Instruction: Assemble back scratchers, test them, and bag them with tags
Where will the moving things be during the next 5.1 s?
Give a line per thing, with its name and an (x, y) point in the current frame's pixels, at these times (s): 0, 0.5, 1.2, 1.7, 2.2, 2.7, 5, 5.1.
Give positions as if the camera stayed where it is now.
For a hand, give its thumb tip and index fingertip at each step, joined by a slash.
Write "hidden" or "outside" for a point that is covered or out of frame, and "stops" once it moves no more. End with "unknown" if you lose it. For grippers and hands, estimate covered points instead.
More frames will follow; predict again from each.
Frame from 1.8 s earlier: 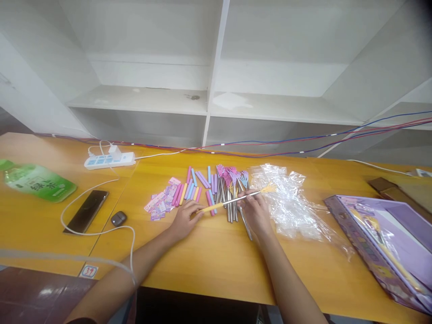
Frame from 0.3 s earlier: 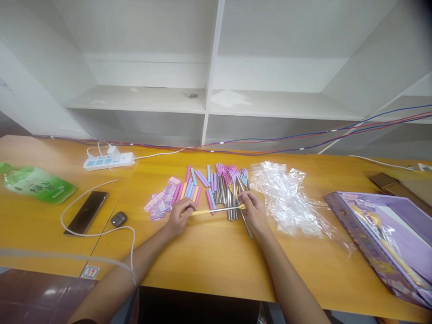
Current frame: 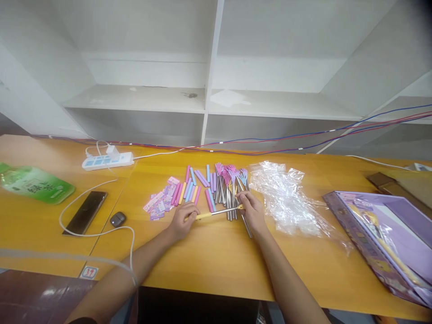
yellow telescopic back scratcher: (217, 212) (213, 218) (207, 214) (203, 215) (226, 227) (222, 230) (227, 231) (220, 228)
left hand: (197, 210)/(198, 220) (200, 215)/(201, 226) (198, 215)/(199, 219) (168, 218)/(164, 219) (148, 224)/(146, 219) (171, 234)/(168, 229) (151, 223)/(153, 227) (169, 226)/(171, 230)
right hand: (240, 194)/(237, 198) (224, 202)/(220, 206) (215, 211)/(216, 215) (264, 212)/(273, 221) (303, 229)/(308, 234) (278, 223)/(284, 228) unknown

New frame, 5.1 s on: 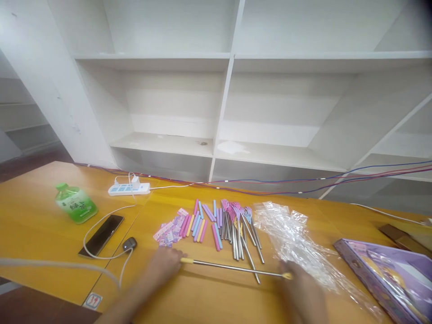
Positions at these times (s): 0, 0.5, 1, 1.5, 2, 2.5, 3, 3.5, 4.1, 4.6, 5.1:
yellow telescopic back scratcher: (228, 267) (208, 279) (203, 267) (229, 259) (221, 254) (202, 267) (202, 269) (199, 261) (193, 240) (195, 243) (196, 235)
clear plastic bag: hidden hidden hidden hidden hidden hidden hidden hidden hidden (289, 231) (236, 216)
left hand: (177, 257)/(178, 263) (197, 280)/(197, 281) (182, 260)/(183, 265) (153, 239)/(152, 243) (167, 242)/(166, 245) (203, 265)/(206, 267) (205, 273)/(205, 275) (208, 254)/(204, 261) (196, 235)/(199, 239) (198, 238)/(200, 242) (196, 233)/(198, 233)
right hand: (279, 268)/(281, 274) (227, 271)/(228, 282) (235, 275)/(227, 276) (316, 278)/(325, 289) (289, 258)/(302, 275) (219, 267)/(214, 271) (227, 272)/(224, 263) (227, 263)/(226, 268) (270, 233)/(275, 226) (274, 228)/(271, 224) (237, 243)/(229, 232)

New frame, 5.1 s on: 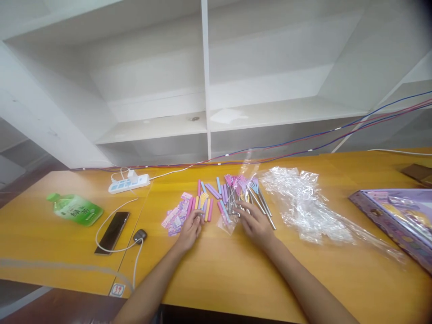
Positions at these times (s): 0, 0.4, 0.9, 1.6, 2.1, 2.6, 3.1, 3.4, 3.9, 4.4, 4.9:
yellow telescopic back scratcher: (200, 217) (194, 218) (210, 241) (203, 234) (204, 224) (223, 203) (217, 219) (215, 221) (214, 222) (207, 219) (204, 214)
clear plastic bag: (239, 191) (250, 249) (245, 241) (193, 204) (190, 206) (162, 199) (159, 199) (162, 197) (176, 196) (185, 198) (194, 205)
left hand: (200, 216)/(203, 214) (191, 210)/(199, 210) (207, 228)/(218, 243) (208, 224)/(206, 221) (210, 220)/(206, 219) (182, 205)/(178, 205) (182, 205)/(179, 205) (185, 206)/(183, 206) (204, 220)/(198, 212) (202, 217)/(199, 215) (209, 222)/(206, 218)
right hand: (243, 217)/(233, 209) (244, 224)/(243, 236) (261, 202)/(251, 224) (213, 254)/(205, 231) (208, 244)/(206, 224) (231, 218)/(226, 216) (227, 227)/(223, 227) (227, 229)/(223, 229) (225, 229)/(222, 231) (221, 234)/(217, 220) (221, 232)/(219, 230)

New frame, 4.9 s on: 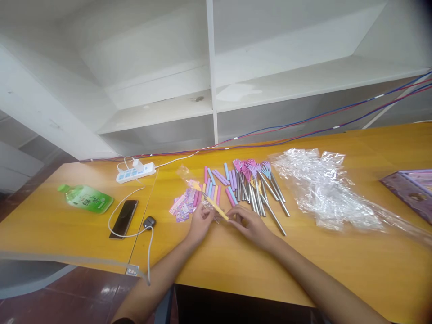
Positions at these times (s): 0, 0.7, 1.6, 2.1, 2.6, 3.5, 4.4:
yellow telescopic back scratcher: (211, 202) (212, 202) (218, 201) (220, 200) (223, 200) (224, 204) (225, 209)
clear plastic bag: (200, 193) (208, 198) (214, 195) (217, 191) (219, 188) (221, 195) (223, 201)
left hand: (216, 209)/(213, 206) (213, 209)/(219, 215) (227, 222)/(224, 215) (229, 225)/(228, 216) (228, 224)/(231, 217) (227, 225)/(226, 227) (231, 238)/(231, 233)
right hand: (230, 220)/(227, 218) (229, 232)/(226, 219) (230, 224)/(226, 225) (228, 223)/(226, 215) (226, 222)/(234, 222) (227, 228)/(224, 241) (227, 241)/(221, 246)

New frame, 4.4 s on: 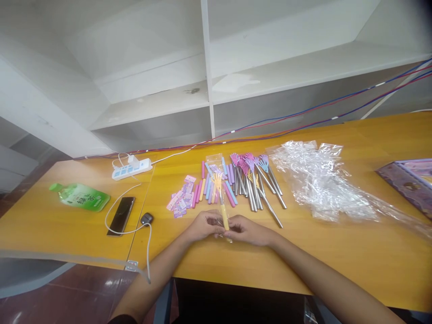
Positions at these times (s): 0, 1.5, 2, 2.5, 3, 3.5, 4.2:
yellow telescopic back scratcher: (222, 203) hidden (214, 225) (213, 228) (208, 237) (206, 245) (202, 249)
clear plastic bag: (220, 196) hidden (214, 222) (214, 224) (208, 234) (207, 240) (202, 244)
pink paper tag: hidden (195, 197) (224, 216) (227, 206) (222, 209) (228, 202) (227, 199)
left hand: (228, 232)/(228, 227) (197, 197)/(202, 197) (224, 215)/(224, 218) (223, 215)/(222, 205) (220, 212)/(218, 199) (221, 224)/(218, 195) (222, 217)/(225, 202)

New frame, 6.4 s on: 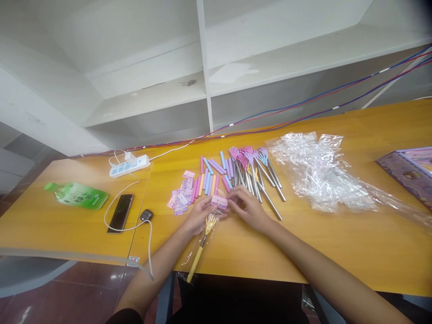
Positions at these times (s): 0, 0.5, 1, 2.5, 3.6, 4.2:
yellow telescopic back scratcher: (201, 247) (201, 256) (201, 257) (210, 249) (208, 254) (211, 256)
clear plastic bag: (202, 242) (201, 251) (201, 253) (210, 245) (208, 249) (211, 251)
pink paper tag: (219, 202) (215, 209) (212, 210) (220, 203) (219, 205) (218, 207)
left hand: (219, 205)/(223, 200) (215, 199)/(216, 201) (213, 198)/(216, 200) (223, 208)/(225, 205) (221, 205)/(222, 209) (218, 203)/(220, 208)
right hand: (230, 200)/(227, 199) (225, 208)/(221, 207) (225, 213)/(216, 207) (229, 203)/(223, 202) (219, 209)/(227, 216) (225, 208)/(231, 215)

